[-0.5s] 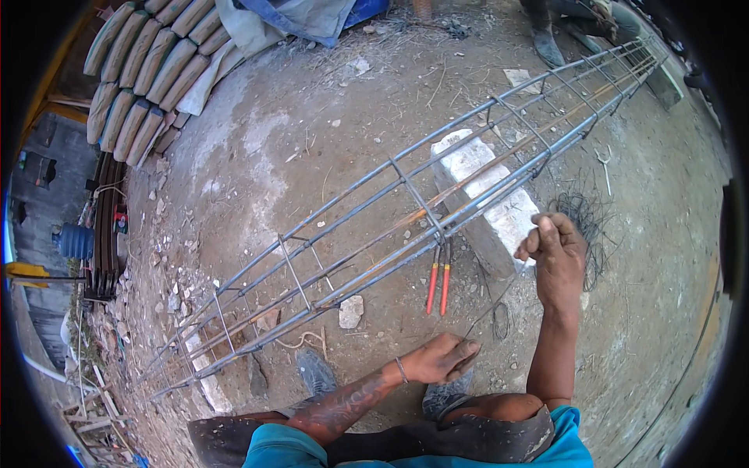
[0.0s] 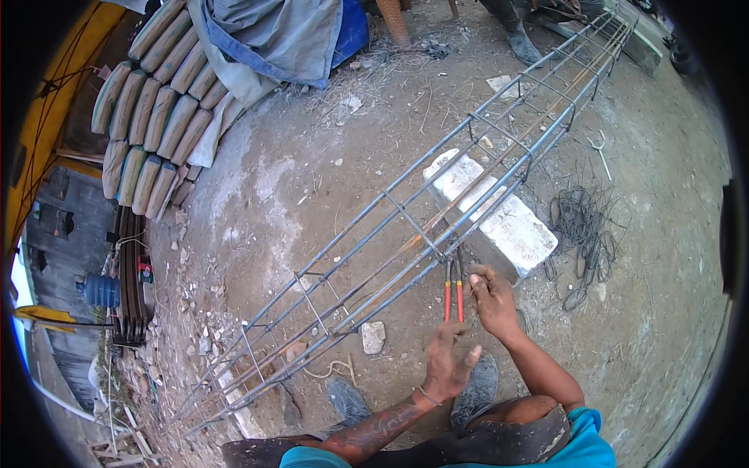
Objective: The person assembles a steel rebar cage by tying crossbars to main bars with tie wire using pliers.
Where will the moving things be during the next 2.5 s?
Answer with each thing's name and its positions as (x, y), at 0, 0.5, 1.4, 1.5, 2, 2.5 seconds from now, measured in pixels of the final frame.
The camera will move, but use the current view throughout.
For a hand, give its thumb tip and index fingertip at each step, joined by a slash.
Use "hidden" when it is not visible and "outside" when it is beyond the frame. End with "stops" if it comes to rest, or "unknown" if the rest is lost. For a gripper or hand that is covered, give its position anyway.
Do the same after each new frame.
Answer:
short piece of thin tie wire: (467, 269) (435, 250) (443, 256) (439, 255) (438, 250) (444, 249)
left hand: (476, 344)/(466, 328) (428, 233)/(427, 226) (440, 268)/(413, 270) (438, 263)/(411, 262) (429, 247)/(435, 260) (433, 241)/(437, 243)
right hand: (474, 279)/(468, 271) (444, 258)/(443, 250) (448, 257)/(450, 253) (445, 258)/(446, 256) (440, 246)/(441, 253) (452, 252)/(449, 259)

